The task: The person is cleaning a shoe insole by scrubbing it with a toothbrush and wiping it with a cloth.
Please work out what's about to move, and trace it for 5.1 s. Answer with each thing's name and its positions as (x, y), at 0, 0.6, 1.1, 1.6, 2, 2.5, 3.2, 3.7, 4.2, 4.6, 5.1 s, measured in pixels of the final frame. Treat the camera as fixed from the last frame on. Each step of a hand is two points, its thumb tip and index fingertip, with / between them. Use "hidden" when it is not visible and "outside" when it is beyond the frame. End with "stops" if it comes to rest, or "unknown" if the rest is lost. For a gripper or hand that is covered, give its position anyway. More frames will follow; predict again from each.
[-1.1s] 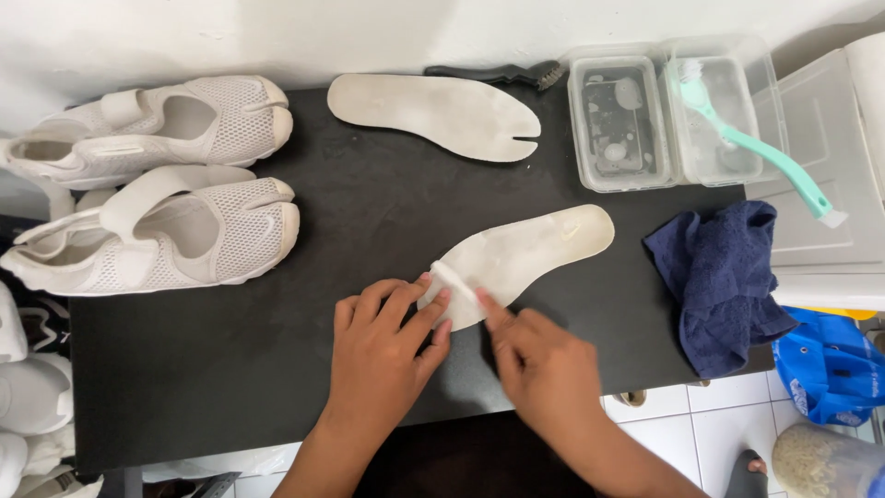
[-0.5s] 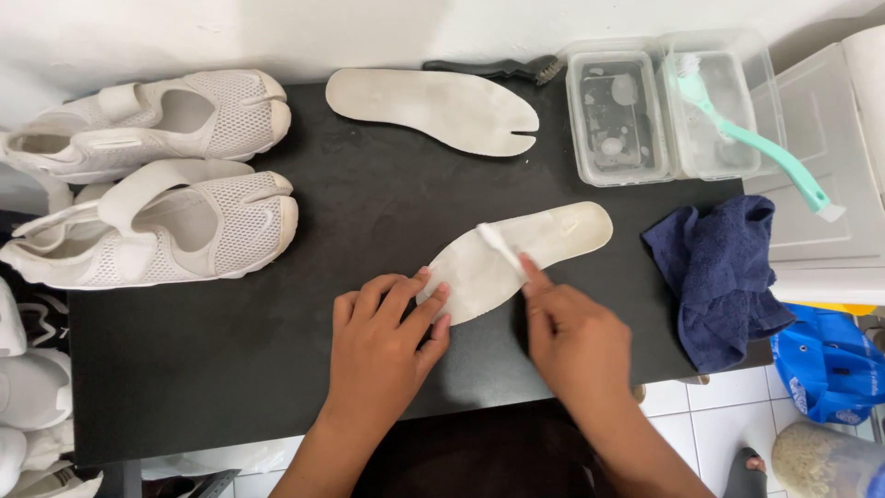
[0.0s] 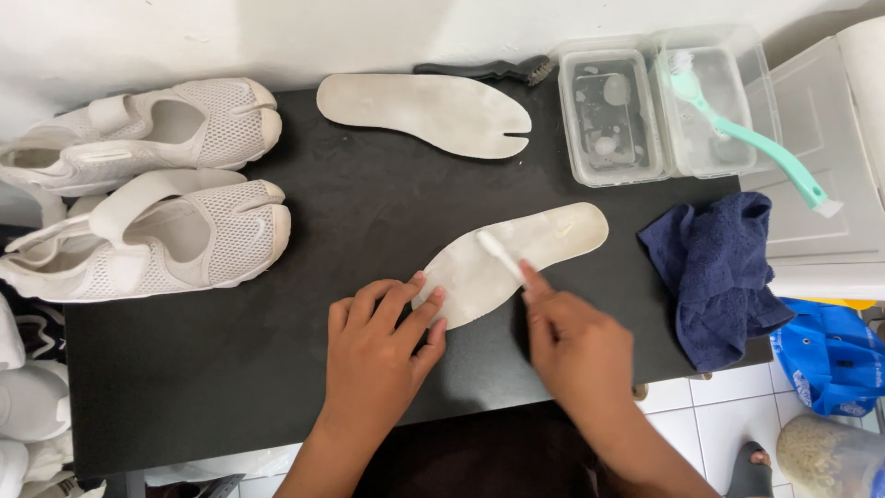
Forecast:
white toothbrush: (514, 267) (490, 279) (482, 278) (497, 268) (460, 304) (477, 293) (493, 313) (478, 316) (471, 310) (489, 280) (508, 298)
white split-toe insole with logo: (505, 256) (505, 254) (508, 258) (510, 258) (511, 259) (514, 262) (512, 264) (517, 266) stops
left hand: (439, 313)/(439, 299) (439, 313)/(440, 298) (442, 311)/(440, 298) (439, 310)/(440, 297) (441, 310)/(431, 308) (442, 308)/(426, 312) (440, 307)/(425, 314) (439, 303)/(425, 312) (449, 314)/(425, 299) stops
right hand: (541, 300)/(543, 332) (518, 309)/(522, 342) (509, 311)/(496, 318) (525, 301)/(518, 316) (492, 337)/(470, 304) (507, 325)/(486, 311) (525, 339)/(511, 335) (509, 340)/(481, 311) (506, 336)/(519, 362) (523, 308)/(509, 310) (538, 329)/(538, 347)

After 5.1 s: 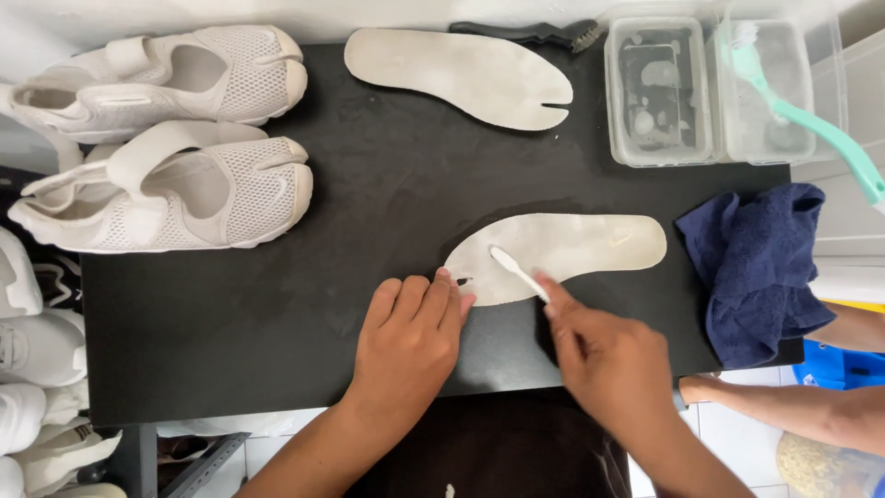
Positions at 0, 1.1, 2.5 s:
white toothbrush: (530, 281) (488, 298) (529, 283)
left hand: (471, 289)/(449, 274) (475, 290)/(452, 275) (492, 295)/(460, 269)
right hand: (560, 314)/(557, 333) (518, 332)/(498, 297) (543, 327)/(542, 279)

